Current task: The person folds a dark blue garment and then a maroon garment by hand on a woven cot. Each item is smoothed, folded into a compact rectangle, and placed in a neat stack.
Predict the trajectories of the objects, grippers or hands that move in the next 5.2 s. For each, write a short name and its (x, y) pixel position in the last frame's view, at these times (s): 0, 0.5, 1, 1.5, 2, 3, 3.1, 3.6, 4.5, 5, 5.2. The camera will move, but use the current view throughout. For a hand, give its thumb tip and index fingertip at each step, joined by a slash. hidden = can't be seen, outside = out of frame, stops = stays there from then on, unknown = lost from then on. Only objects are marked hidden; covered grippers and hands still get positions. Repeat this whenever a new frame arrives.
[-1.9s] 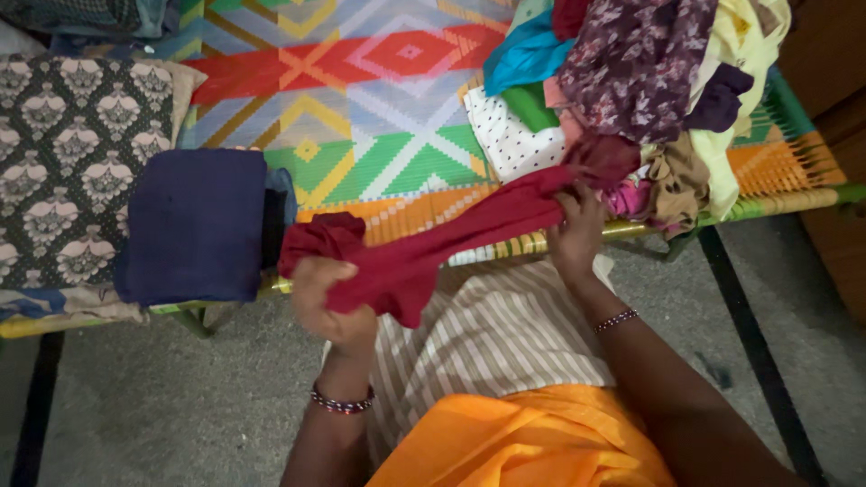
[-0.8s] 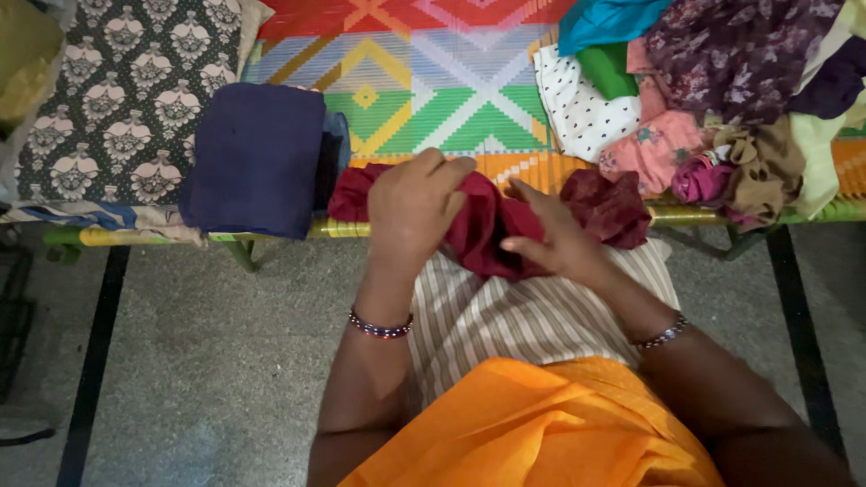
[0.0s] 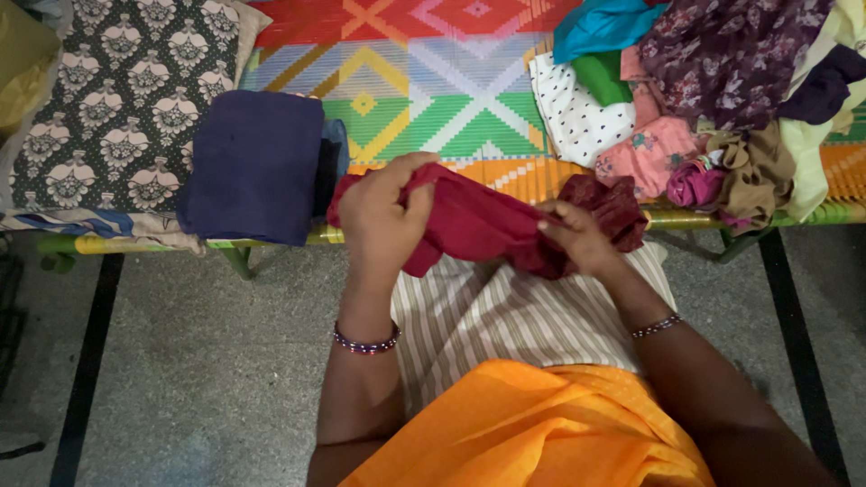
maroon garment: (484, 221) (487, 225) (478, 221) (488, 219) (544, 166) (486, 220) (489, 229) (512, 225) (474, 253) (478, 249) (465, 241)
left hand: (426, 180)/(430, 157) (431, 176)/(435, 153) (441, 183)/(446, 155) (434, 183)/(439, 156) (412, 176)/(422, 150) (373, 173)/(366, 160) (404, 199)/(391, 171) (517, 219)/(521, 202) (513, 217)/(514, 197) (505, 214)/(508, 191) (489, 205)/(489, 186)
right hand: (540, 226)/(535, 215) (548, 235)/(546, 230) (482, 258)/(503, 239) (550, 226)/(555, 208) (773, 125)/(770, 115) (580, 219)/(581, 210) (563, 225)/(567, 217) (520, 229)/(533, 202) (534, 233)/(534, 204) (523, 240)/(531, 216) (547, 214)/(543, 208)

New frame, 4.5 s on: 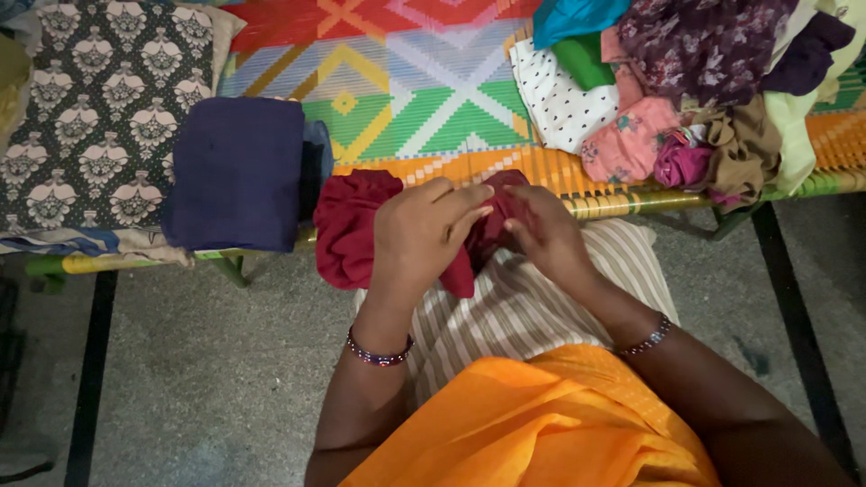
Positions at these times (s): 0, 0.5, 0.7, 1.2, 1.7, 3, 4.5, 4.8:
maroon garment: (453, 250) (458, 245) (446, 238) (445, 241) (418, 235) (501, 236) (505, 186) (502, 196)
left hand: (486, 212)/(485, 192) (477, 210)/(478, 186) (461, 202)/(458, 182) (463, 194)/(456, 180) (483, 219)/(476, 202) (409, 194)/(401, 178) (399, 211)/(413, 208) (397, 235)/(411, 226)
right hand: (516, 225)/(514, 196) (507, 232)/(513, 208) (531, 205)/(526, 199) (487, 260)/(484, 246) (489, 229)/(492, 216) (646, 228)/(643, 200) (674, 205)/(677, 185) (668, 217)/(673, 197)

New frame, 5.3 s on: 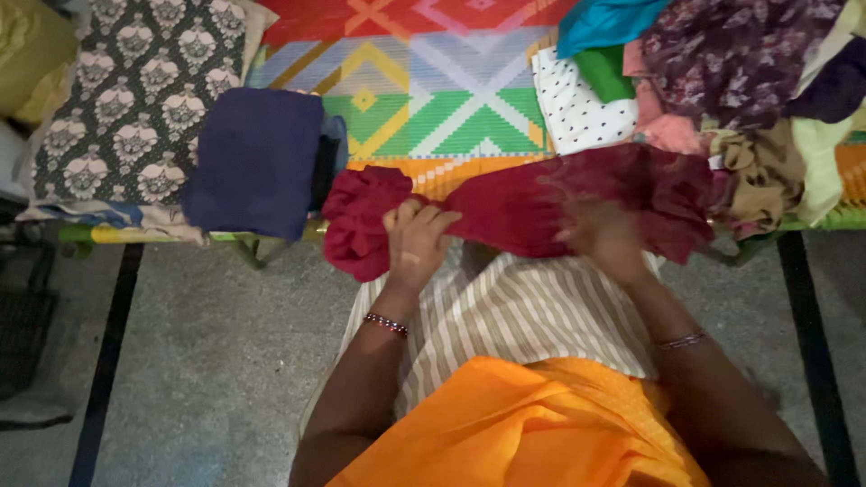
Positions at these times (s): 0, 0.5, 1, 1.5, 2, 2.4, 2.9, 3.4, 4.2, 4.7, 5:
maroon garment: (507, 210) (502, 207) (502, 231) (522, 226) (523, 221) (525, 222) (525, 225) (529, 224) (532, 224) (539, 222) (540, 220)
left hand: (445, 236)/(456, 216) (449, 237)/(454, 220) (425, 224)/(430, 208) (471, 243)/(463, 231) (485, 247)/(487, 239) (490, 259)/(488, 246) (464, 232)/(467, 220) (484, 253)/(481, 244) (488, 253)/(484, 245) (499, 275)/(505, 255) (503, 277)/(510, 248)
right hand: (561, 239)/(570, 208) (536, 219)/(523, 204) (587, 209)/(590, 198) (667, 184)/(664, 178) (695, 176)/(687, 168) (694, 182)/(683, 176) (709, 175)/(703, 165) (718, 171)/(715, 164) (727, 167)/(724, 158) (738, 169)/(735, 162) (748, 172)/(744, 163)

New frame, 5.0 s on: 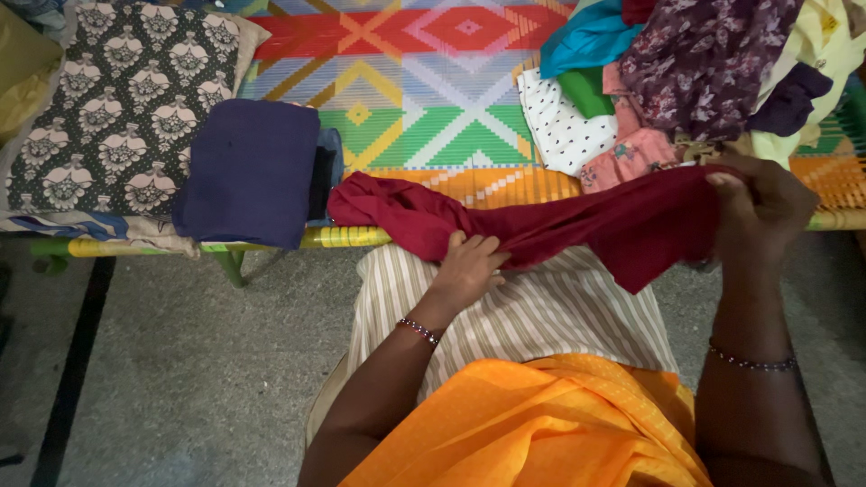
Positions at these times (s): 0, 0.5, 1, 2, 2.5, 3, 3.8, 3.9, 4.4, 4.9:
maroon garment: (537, 227) (553, 239) (549, 241) (544, 244) (555, 212) (525, 264) (514, 251) (515, 251) (516, 244) (522, 249)
left hand: (502, 282)/(508, 255) (509, 287)/(498, 278) (457, 245)/(440, 244) (455, 225)/(456, 228) (442, 181)/(440, 182) (501, 254)/(499, 249) (475, 252)/(468, 237) (463, 240)/(463, 232) (469, 251)/(477, 230) (477, 238)/(481, 227)
right hand: (723, 181)/(719, 173) (766, 164)/(759, 168) (726, 193)/(727, 188) (725, 196)/(721, 197) (731, 153)/(726, 144) (588, 211)/(582, 203) (579, 234)/(585, 221) (590, 228)/(593, 214) (611, 228)/(609, 212) (633, 250)/(624, 232)

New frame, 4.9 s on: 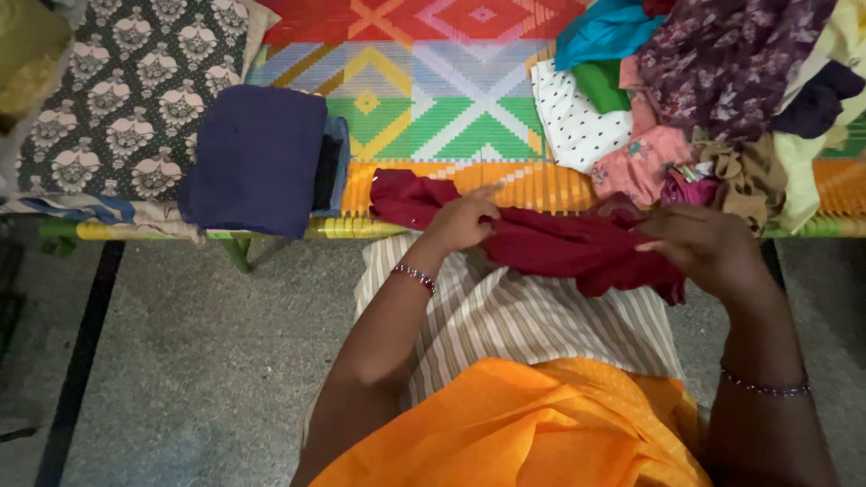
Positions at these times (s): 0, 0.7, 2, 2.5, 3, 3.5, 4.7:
maroon garment: (537, 241) (669, 162) (607, 163) (595, 180) (589, 121) (578, 185) (541, 198)
left hand: (490, 228)/(494, 217) (551, 252)/(545, 237) (399, 186)/(405, 170) (408, 230)/(410, 219) (383, 186)/(390, 174) (376, 201)/(376, 159) (378, 193)/(377, 176)
right hand: (655, 247)/(647, 227) outside (746, 109)/(746, 103) (746, 118)/(729, 109) (806, 21)/(785, 14) (746, 100)/(732, 99) (690, 156)/(684, 151)

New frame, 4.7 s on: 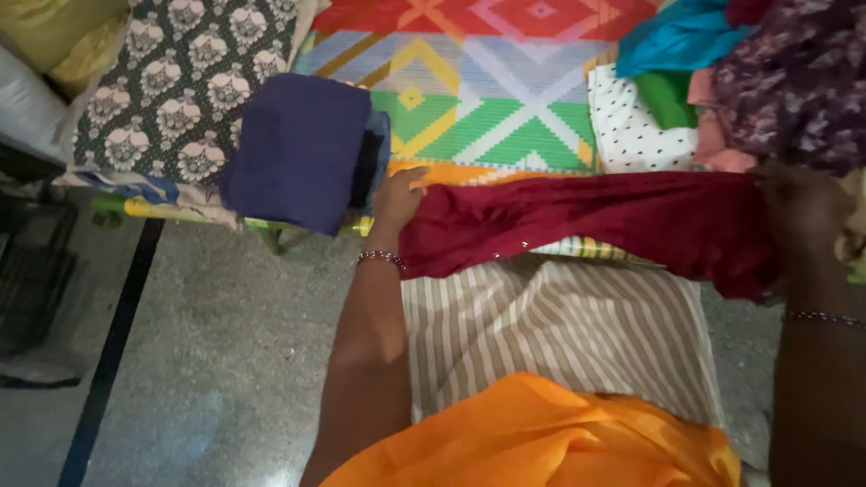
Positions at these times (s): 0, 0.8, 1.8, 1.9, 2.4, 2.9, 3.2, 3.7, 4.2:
maroon garment: (595, 212) (597, 216) (557, 215) (563, 221) (654, 224) (689, 228) (680, 214) (663, 240) (640, 238)
left hand: (423, 188)/(423, 171) (426, 235)/(396, 220) (482, 241)/(485, 224) (476, 237)/(477, 233) (466, 237)/(467, 237) (469, 251)/(469, 251) (492, 264)/(492, 264) (497, 269)/(492, 270) (479, 240)/(483, 238)
right hand: (771, 184)/(764, 178) (790, 174)/(776, 167) (708, 235)/(712, 221) (696, 249)/(705, 220) outside outside (865, 212)/outside (787, 229)/(803, 211) (578, 240)/(573, 215)

